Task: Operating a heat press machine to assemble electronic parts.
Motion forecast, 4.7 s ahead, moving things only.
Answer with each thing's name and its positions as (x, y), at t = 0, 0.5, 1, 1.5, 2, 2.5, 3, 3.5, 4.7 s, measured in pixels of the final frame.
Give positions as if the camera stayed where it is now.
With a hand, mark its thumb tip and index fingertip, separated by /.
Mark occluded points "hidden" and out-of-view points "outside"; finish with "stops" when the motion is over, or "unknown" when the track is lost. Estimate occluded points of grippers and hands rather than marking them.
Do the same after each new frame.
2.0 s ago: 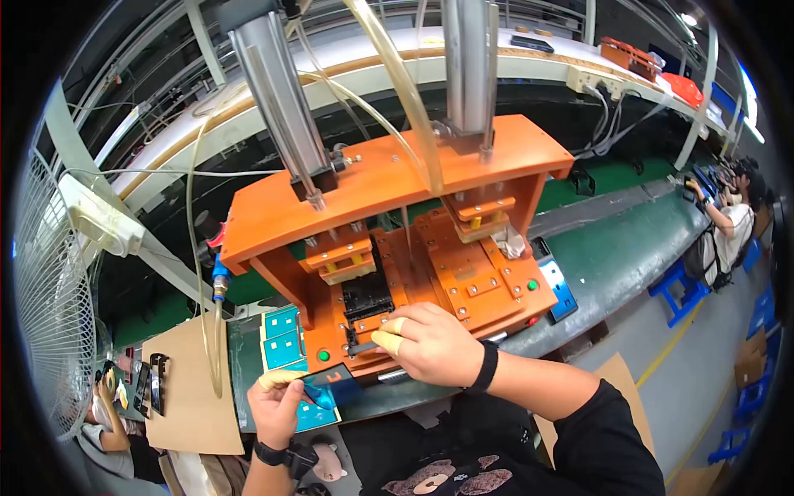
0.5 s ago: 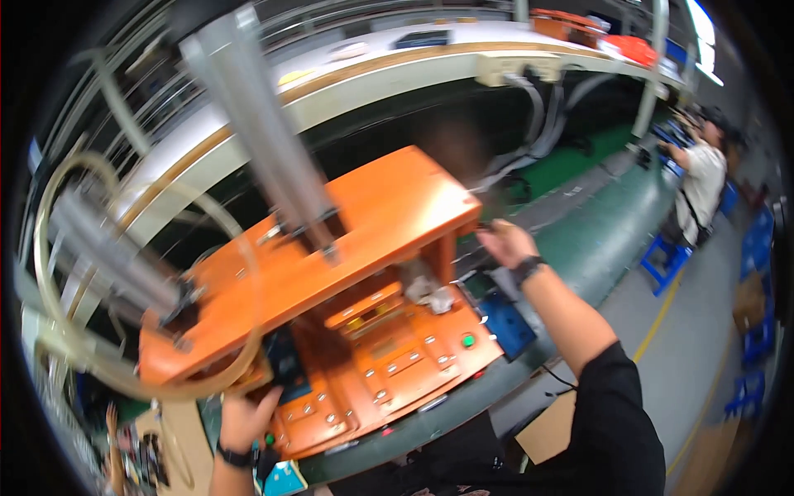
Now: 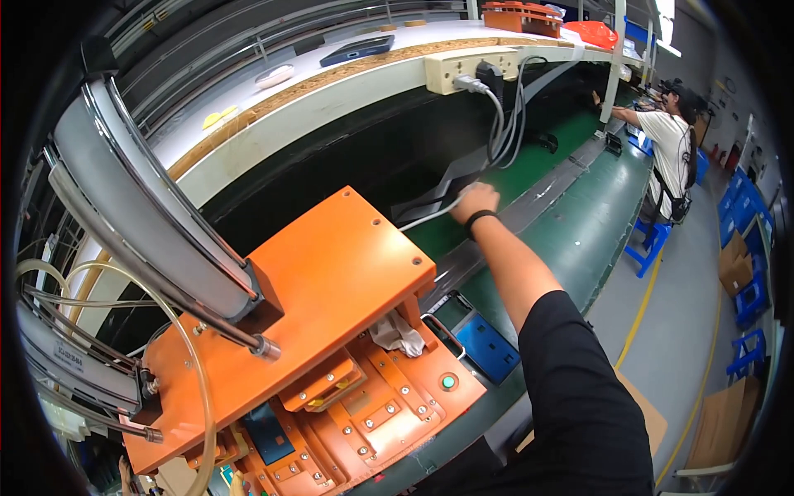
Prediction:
black plastic housing frame: hidden (485, 198) (483, 435) (282, 473) (285, 466) (285, 466) (285, 466) (285, 466) (418, 475)
blue adhesive film: outside outside outside outside outside outside outside outside (278, 473)
left hand: outside/(237, 474) outside/(230, 484) outside outside/(265, 465) outside/(254, 476) outside outside outside (233, 450)/(232, 442)
right hand: (455, 206)/(469, 194) (485, 205)/(502, 188) outside/(464, 491) outside outside/(423, 486) outside outside outside (527, 469)/(511, 457)

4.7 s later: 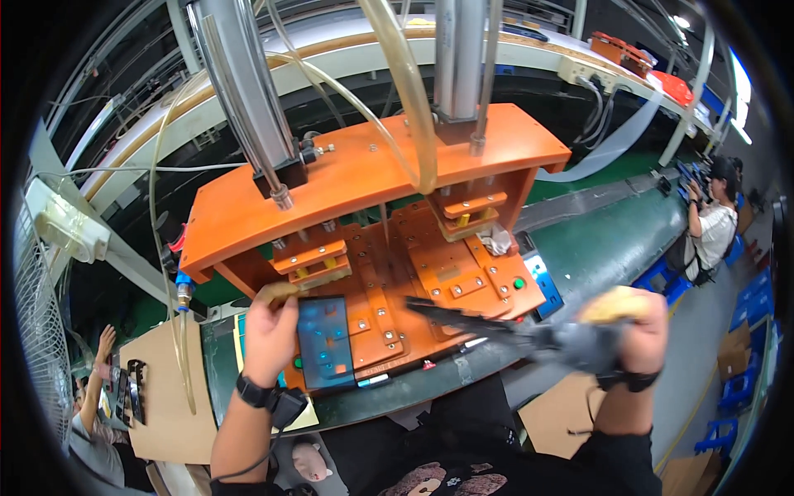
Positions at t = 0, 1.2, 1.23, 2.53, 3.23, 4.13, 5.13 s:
black plastic housing frame: hidden hidden hidden (138, 383) (174, 395) (381, 439) (358, 324)
blue adhesive film: (325, 341) (346, 303) (347, 302) (347, 282) (347, 282) (347, 282) hidden
left hand: (294, 298)/(295, 291) (319, 293)/(317, 270) (324, 296)/(323, 272) (149, 400)/(135, 397) (189, 418)/(159, 404) outside/(355, 430) (356, 373)/(355, 307)
right hand: (603, 328)/(592, 316) (539, 210)/(538, 213) (546, 217)/(545, 221) (430, 421)/(424, 411) (332, 455)/(322, 439) (460, 484)/(445, 465) (429, 391)/(427, 358)

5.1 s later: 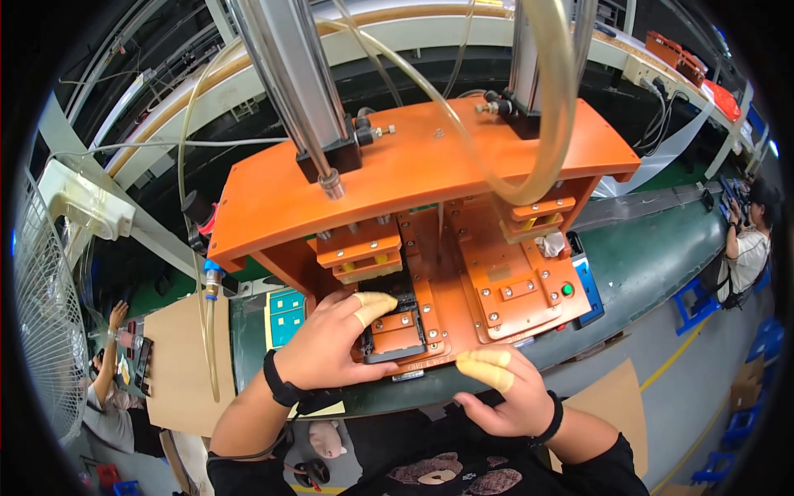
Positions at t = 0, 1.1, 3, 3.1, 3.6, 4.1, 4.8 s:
black plastic housing frame: (392, 316) (423, 312) (632, 219) (623, 210) hidden hidden hidden
blue adhesive film: (293, 365) (293, 365) (387, 299) (380, 297) (383, 288) (385, 286) (388, 281)
left hand: (387, 371)/(392, 302) (333, 395)/(321, 377) (351, 268)/(350, 249) (346, 268)/(346, 250) (358, 268)/(357, 247) (377, 292)/(369, 266) (462, 476)/(473, 429)
right hand: (461, 398)/(464, 365) (359, 419)/(355, 409) (666, 255)/(661, 252) (659, 243)/(654, 240) (590, 164)/(593, 168) (544, 165)/(541, 171) (594, 435)/(552, 392)

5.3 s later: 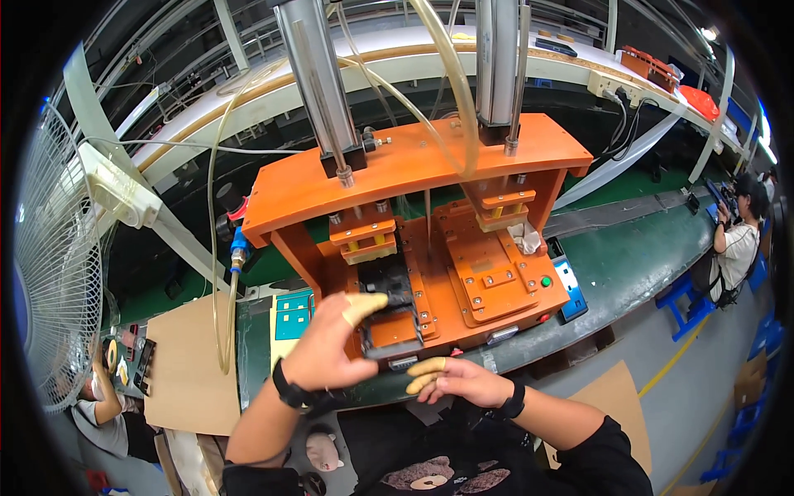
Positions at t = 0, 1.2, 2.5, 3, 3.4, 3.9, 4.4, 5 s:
black plastic housing frame: (388, 304) (386, 291) (386, 291) (386, 291) (386, 291) (386, 291) (422, 284) (594, 221)
blue adhesive film: (292, 324) (292, 324) (299, 410) (348, 436) (405, 417) (401, 407) (364, 367) (372, 293)
yellow backing sheet: (288, 353) (288, 353) (325, 444) (566, 439) (546, 488) hidden hidden hidden
left hand: (372, 363)/(383, 307) (343, 414)/(318, 377) (329, 437)/(320, 430) (313, 404)/(306, 391) (362, 398)/(365, 389) (363, 408)/(359, 401) (321, 347)/(320, 342) (341, 269)/(341, 248)
right hand: (438, 382)/(413, 372) (445, 420)/(439, 410) (343, 431)/(331, 421) (567, 450)/(558, 457) outside (513, 371)/(521, 352) (485, 304)/(478, 284) (627, 243)/(622, 242)

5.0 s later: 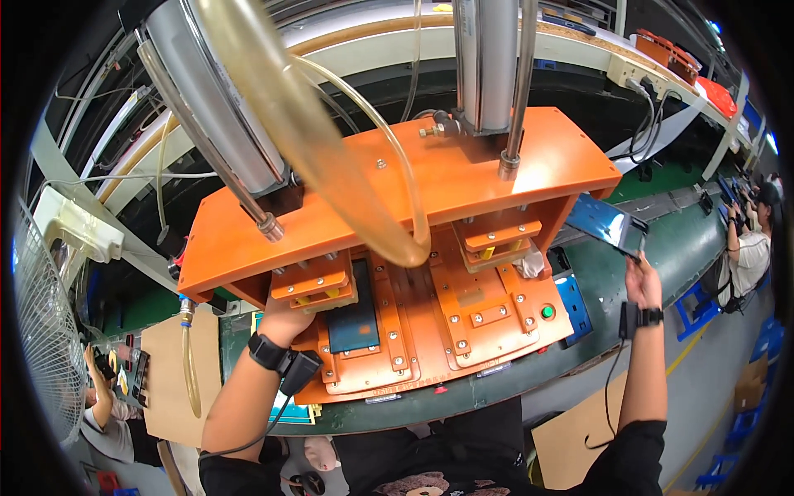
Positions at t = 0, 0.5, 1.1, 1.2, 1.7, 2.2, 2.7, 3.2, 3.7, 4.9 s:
black plastic housing frame: (140, 376) (140, 376) (140, 376) (140, 376) (142, 370) (161, 378) (281, 474) (357, 399) (364, 336) (383, 330)
blue adhesive film: (352, 316) (361, 309) (353, 298) (353, 298) (353, 298) (353, 298) (353, 298) (353, 298) hidden hidden
left hand: (320, 288)/(318, 265) (349, 297)/(344, 271) (221, 427)/(224, 419) (197, 422)/(200, 420) (153, 394)/(142, 389) (168, 400)/(173, 404) outside (322, 462)/(312, 421) (355, 380)/(356, 333) (315, 415)/(302, 401)
right hand: (643, 253)/(637, 251) (584, 189)/(579, 188) (644, 275)/(637, 276) (654, 287)/(648, 286) (693, 321)/(688, 320) (611, 366)/(600, 366) outside (416, 479)/(397, 473) (398, 378)/(382, 357) (365, 434)/(359, 423)

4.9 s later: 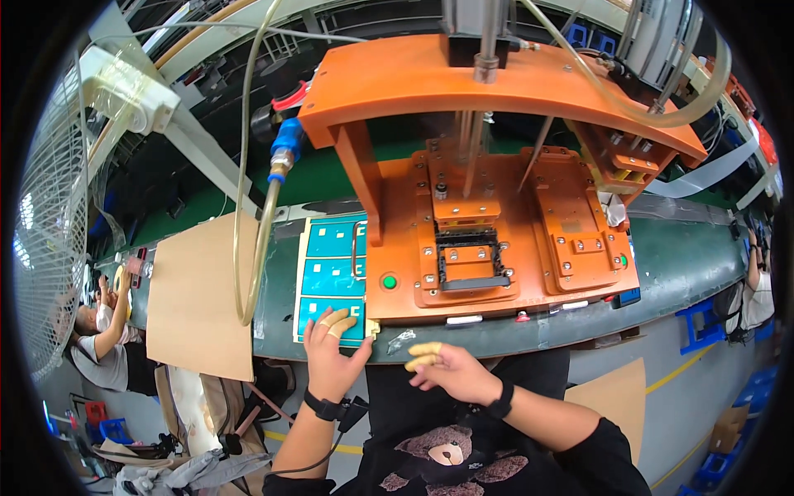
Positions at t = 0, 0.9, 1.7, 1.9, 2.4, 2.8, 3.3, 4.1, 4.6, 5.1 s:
black plastic housing frame: (469, 254) (469, 254) (451, 230) (469, 228) (659, 273) (660, 193) hidden hidden hidden hidden
black plastic housing frame: hidden hidden hidden hidden hidden hidden hidden hidden (678, 207) (529, 307)
blue adhesive film: hidden hidden hidden hidden (654, 259) (652, 183) hidden hidden hidden hidden
blue adhesive film: (331, 319) (236, 290) (429, 294) (420, 290) (453, 231) (454, 207) (458, 220) (463, 214) stops
left hand: (366, 341)/(354, 323) (210, 300)/(214, 301) (384, 263)/(385, 261) (385, 241)/(386, 239) (428, 185)/(431, 166) (436, 170)/(437, 144) (439, 196)/(443, 171) (384, 285)/(375, 260) (380, 295)/(368, 268) (500, 440)/(524, 379)
right hand: (421, 367)/(412, 355) (372, 339)/(374, 350) (487, 291)/(483, 270) (539, 269)/(543, 249) (714, 303)/(709, 290) (688, 222)/(680, 217) (637, 163)/(629, 159) (617, 160)/(630, 160) (689, 242)/(684, 238) (567, 401)/(505, 359)

